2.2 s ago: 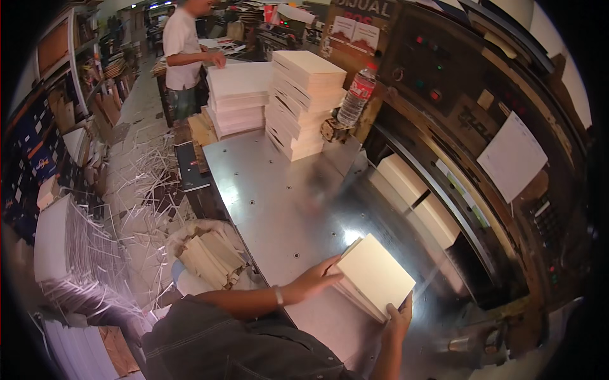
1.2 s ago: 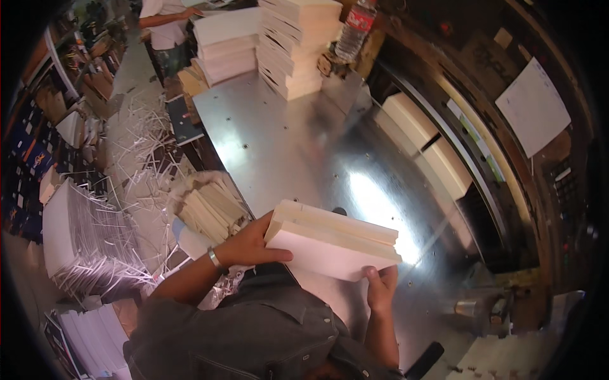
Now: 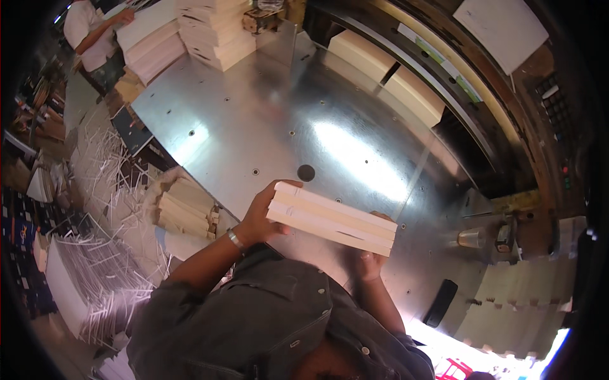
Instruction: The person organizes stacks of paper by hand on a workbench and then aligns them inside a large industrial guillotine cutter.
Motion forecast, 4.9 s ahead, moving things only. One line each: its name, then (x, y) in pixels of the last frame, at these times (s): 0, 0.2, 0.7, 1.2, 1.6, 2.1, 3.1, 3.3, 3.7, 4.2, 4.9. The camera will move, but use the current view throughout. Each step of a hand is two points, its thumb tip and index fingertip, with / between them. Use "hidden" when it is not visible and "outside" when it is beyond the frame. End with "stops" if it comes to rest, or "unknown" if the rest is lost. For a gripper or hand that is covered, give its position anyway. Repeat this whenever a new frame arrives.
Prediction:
stack of cream paper pads: (331, 219) (332, 218) (319, 219) (311, 223) (305, 224) (316, 228) (318, 229) (317, 229) (315, 228) (323, 229) (331, 217)
left hand: (287, 234)/(296, 186) (287, 225)/(279, 179) (285, 232)/(294, 200) (277, 229)/(282, 205) (272, 231)/(279, 204) (281, 245)/(279, 188) (282, 246)/(281, 194) (282, 246)/(281, 194) (283, 241)/(283, 195) (280, 230)/(285, 203) (291, 237)/(296, 205)
right hand: (363, 255)/(379, 215) (357, 247)/(378, 219) (339, 244)/(348, 220) (342, 243)/(351, 225) (339, 247)/(350, 227) (360, 267)/(382, 248) (366, 266)/(385, 254) (366, 265)/(384, 253) (352, 256)/(384, 223) (347, 256)/(346, 239) (350, 261)/(357, 232)

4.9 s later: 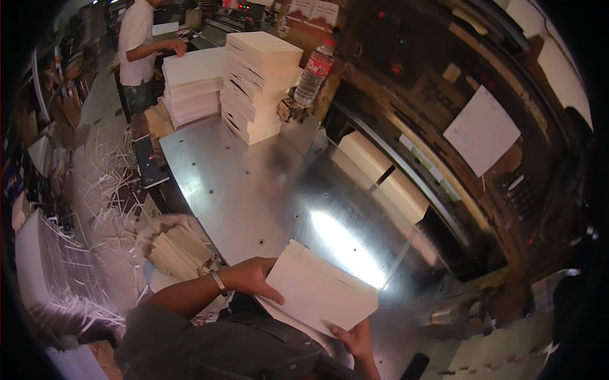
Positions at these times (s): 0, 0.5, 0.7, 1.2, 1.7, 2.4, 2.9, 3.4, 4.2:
stack of cream paper pads: (320, 290) (311, 271) (311, 209) (271, 23) (278, 30) (269, 37) stops
left hand: (284, 301)/(292, 276) (268, 255)/(274, 255) (238, 202)/(227, 186) (242, 203)/(229, 176) (241, 205)/(228, 179) (238, 205)/(226, 180) (232, 203)/(222, 179) (224, 203)/(216, 179) (217, 199)/(212, 177)
right hand: (332, 328)/(340, 305) (349, 305)/(339, 285) (362, 246)/(341, 233) (310, 25)/(299, 31) (303, 28)/(300, 35) (304, 29)/(294, 43) (327, 135)/(322, 140) (415, 213)/(422, 227) (413, 204)/(421, 220)

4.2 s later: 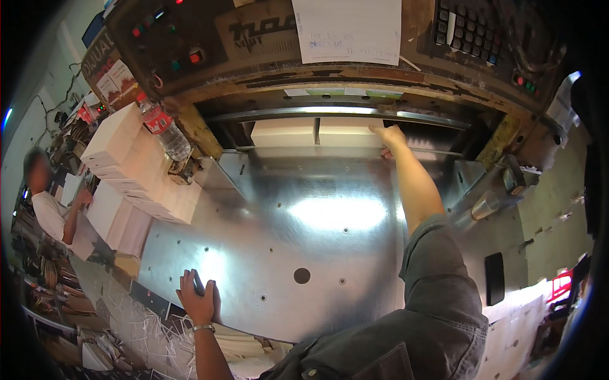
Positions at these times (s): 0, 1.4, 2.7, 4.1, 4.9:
stack of cream paper pads: (350, 133) (332, 267) (329, 321) (346, 334) (343, 313)
left hand: (211, 285)/(192, 272) (198, 284)/(179, 279) (304, 341)/(283, 295) (345, 347)/(339, 316) (340, 345)/(339, 324)
right hand: (368, 129)/(390, 133) (376, 239)/(369, 226) (374, 326)/(382, 293) (388, 311)/(383, 300) (371, 308)/(360, 289)

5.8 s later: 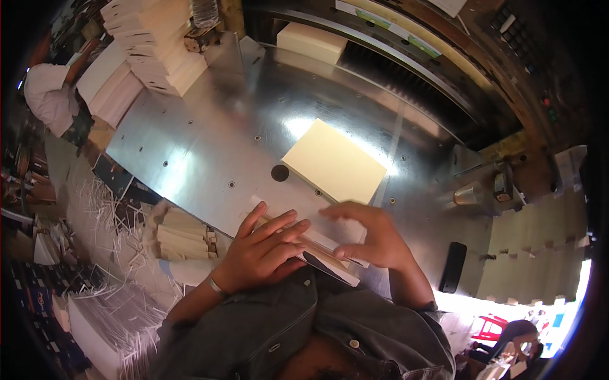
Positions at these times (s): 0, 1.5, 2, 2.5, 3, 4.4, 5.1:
stack of cream paper pads: (319, 223) (353, 165) (343, 168) (250, 204) (245, 220) (269, 220) (275, 225)
left hand: (304, 260)/(296, 250) (329, 179)/(330, 151) (302, 195)/(298, 168) (197, 231)/(202, 225) (222, 240)/(207, 217) (251, 257)/(228, 208) (255, 249)/(237, 217)
right hand: (334, 251)/(329, 211) (410, 157)/(408, 151) (372, 180)/(390, 154) (286, 187)/(284, 145) (289, 199)/(286, 169) (314, 237)/(319, 195) (309, 236)/(314, 203)

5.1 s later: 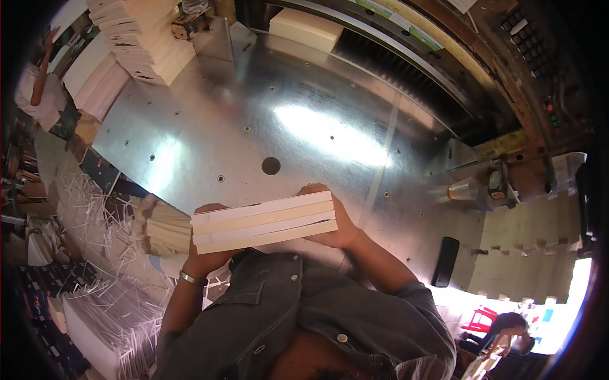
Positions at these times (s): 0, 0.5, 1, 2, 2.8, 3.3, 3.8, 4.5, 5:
stack of cream paper pads: (265, 222) (263, 222) (262, 232) (278, 209) hidden hidden hidden outside outside
left hand: (245, 245)/(226, 213) (233, 243)/(228, 222) (232, 240)/(226, 221) (246, 226)/(243, 205) (202, 151)/(180, 128) (201, 154)/(179, 131) stops
right hand: (300, 231)/(304, 198) (299, 224)/(299, 206) (299, 231)/(296, 209) (328, 225)/(320, 195) unknown

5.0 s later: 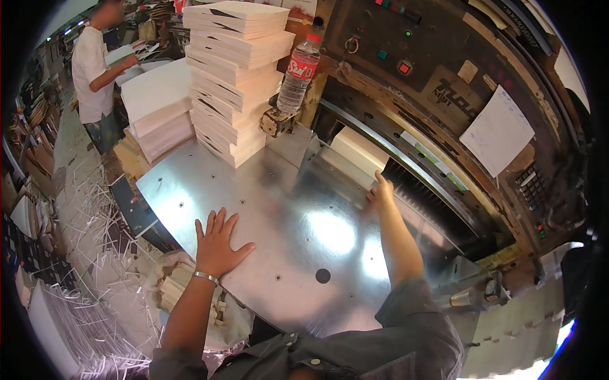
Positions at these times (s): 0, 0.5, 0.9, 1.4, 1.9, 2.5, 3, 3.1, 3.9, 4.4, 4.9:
stack of cream paper pads: (360, 151) (354, 150) (357, 154) (390, 228) (321, 291) (265, 311) (339, 319) (348, 325) (368, 333) (365, 320) (362, 321)
right hand: (375, 169)/(378, 177) (379, 154)/(379, 169) (378, 163)/(381, 168) (417, 244)/(415, 237) (364, 295)/(360, 278) (311, 318)/(317, 289) (355, 343)/(372, 314) (360, 350)/(384, 323) (407, 337)/(392, 320) (389, 328)/(400, 301) (376, 327)/(374, 308)

